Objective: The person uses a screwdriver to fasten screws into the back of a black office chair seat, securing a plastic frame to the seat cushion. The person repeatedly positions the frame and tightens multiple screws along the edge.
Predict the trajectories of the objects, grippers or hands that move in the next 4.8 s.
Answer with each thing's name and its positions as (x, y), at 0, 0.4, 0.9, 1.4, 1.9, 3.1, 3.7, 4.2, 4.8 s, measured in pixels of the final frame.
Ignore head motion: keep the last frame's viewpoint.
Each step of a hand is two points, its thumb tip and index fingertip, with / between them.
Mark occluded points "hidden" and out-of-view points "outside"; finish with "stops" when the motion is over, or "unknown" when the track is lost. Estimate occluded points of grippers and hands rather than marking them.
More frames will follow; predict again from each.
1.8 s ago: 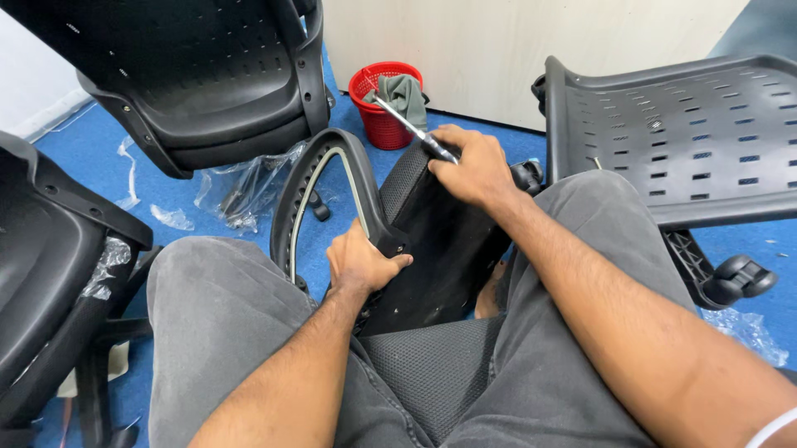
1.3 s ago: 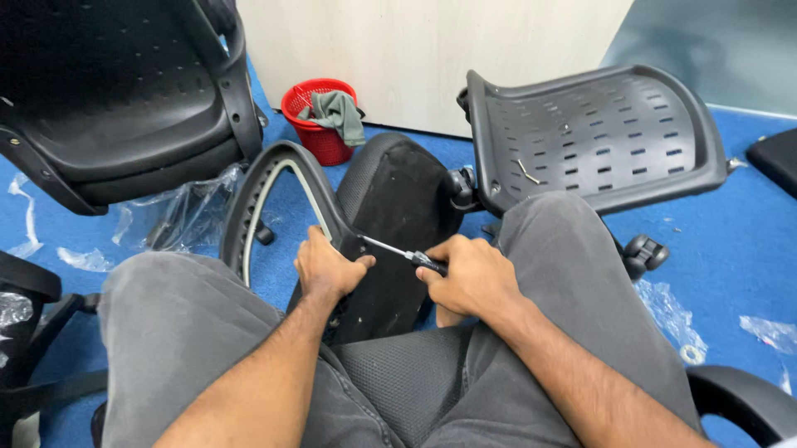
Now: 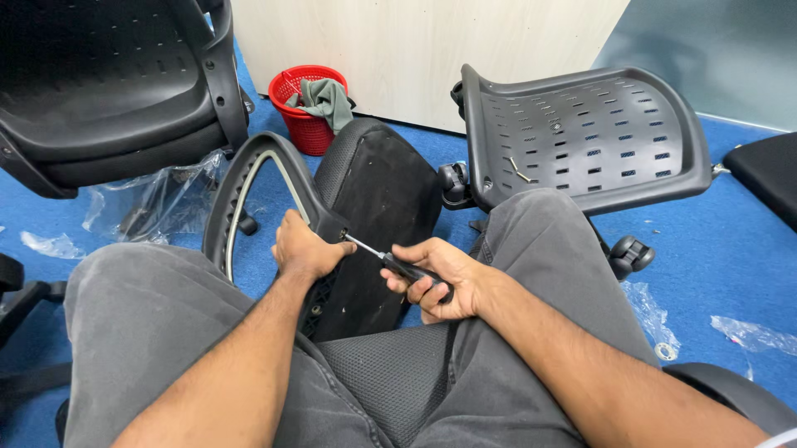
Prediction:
black-handled screwdriver: (394, 263) (393, 255) (387, 239) (390, 228) (389, 231) (381, 244) (379, 253) (378, 237) (392, 252)
black plastic armrest frame: (269, 217) (263, 215) (266, 216) (251, 210) (252, 208) (257, 203) (248, 203) (247, 207) (256, 215)
black chair seat cushion: (375, 224) (369, 215) (366, 216) (360, 214) (362, 213) (371, 216) (365, 215) (361, 216) (369, 224)
left hand: (351, 249)/(299, 220) (350, 241)/(295, 216) (351, 245)/(295, 215) (347, 239)/(290, 218) (345, 238)/(291, 214) (344, 244)/(295, 209) (339, 241)/(286, 208) (337, 242)/(287, 209) (342, 253)/(291, 208)
right hand: (387, 264)/(396, 282) (396, 267)/(405, 274) (405, 244)/(416, 250) (400, 238)/(415, 239) (402, 243)/(409, 236) (390, 254)/(402, 258) (380, 254)/(389, 265) (388, 244)/(401, 237) (404, 234)/(406, 251)

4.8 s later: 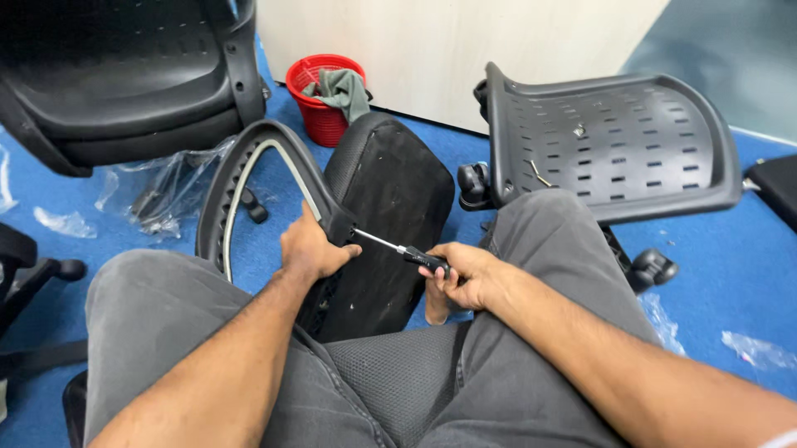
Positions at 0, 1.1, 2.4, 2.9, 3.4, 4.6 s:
black-handled screwdriver: (406, 251) (407, 239) (386, 241) (398, 240) (406, 221) (411, 216)
black plastic armrest frame: (271, 207) (272, 206) (261, 208) (276, 199) (283, 194) (307, 178)
black chair seat cushion: (384, 221) (380, 217) (368, 214) (372, 209) stops
left hand: (355, 250)/(306, 202) (355, 244)/(301, 205) (345, 240)/(291, 205) (360, 235)/(313, 194) (369, 231)/(323, 183) (379, 239)/(327, 172)
right hand: (419, 234)/(420, 251) (421, 241)/(425, 249) (401, 232)/(408, 234) (399, 249)/(400, 260) (418, 215)/(416, 242) (413, 214)/(416, 241)

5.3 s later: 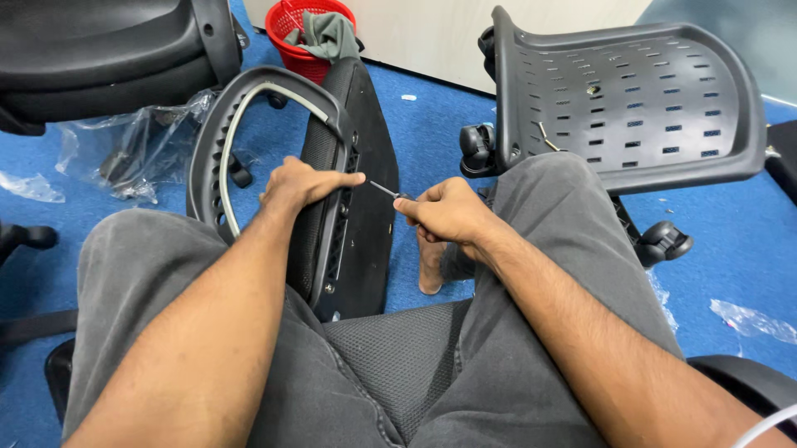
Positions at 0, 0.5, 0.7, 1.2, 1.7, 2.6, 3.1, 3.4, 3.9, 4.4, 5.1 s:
black-handled screwdriver: (400, 197) (424, 181) (424, 176) (434, 171) (369, 216) (342, 231) (341, 245) (338, 233) (327, 238) (336, 241) (328, 250)
black plastic armrest frame: (269, 157) (261, 146) (269, 141) (268, 145) (218, 185) (200, 190) (187, 198) (184, 195) (174, 193) (189, 200) (176, 202)
black chair seat cushion: (352, 189) (348, 187) (354, 187) (381, 144) (340, 168) (324, 169) (318, 175) (311, 172) (305, 172) (319, 175) (312, 172)
left hand: (358, 182)/(288, 168) (350, 160)/(281, 133) (359, 160)/(292, 129) (363, 192)/(306, 152) (276, 134)/(243, 149) (230, 142)/(228, 152) (215, 152)/(217, 173) (207, 152)/(211, 174) (203, 150)/(203, 169) (210, 157)/(201, 183) (206, 163)/(200, 185)
right hand: (399, 200)/(413, 223) (421, 182)/(430, 208) (426, 175)/(434, 202) (441, 185)/(441, 186) (381, 223)/(383, 215) (350, 240)/(351, 228) (348, 242)/(347, 258) (350, 243)/(359, 247) (339, 258)/(355, 259) (328, 237)/(348, 263) (336, 237)/(337, 257)

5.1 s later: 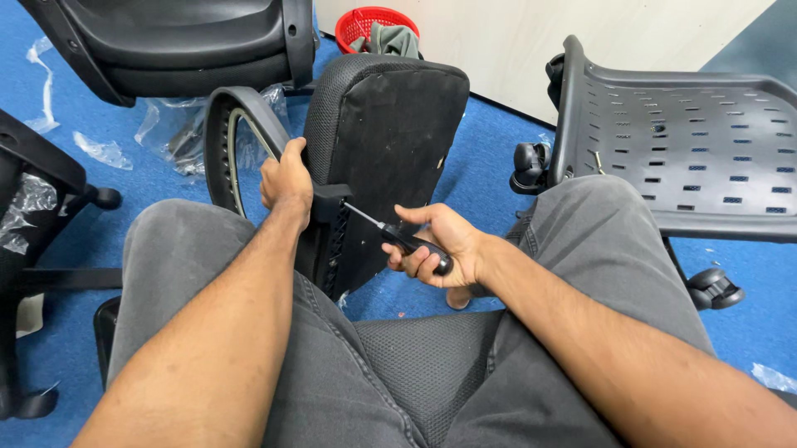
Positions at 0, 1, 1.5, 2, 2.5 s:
black-handled screwdriver: (392, 234) (390, 220) (392, 215) (394, 213) (389, 223)
black plastic armrest frame: (264, 172) (260, 173) (257, 165) (256, 161) (253, 157)
black chair seat cushion: (384, 162) (374, 160) (374, 154) stops
left hand: (297, 140)/(283, 160) (291, 135)/(278, 161) (290, 131)/(277, 155) (291, 128)/(278, 153) (286, 125)/(273, 149)
right hand: (401, 223)/(399, 242) (402, 233)/(415, 236) (407, 232)/(420, 233) (411, 211)/(418, 219) (390, 227)/(389, 238)

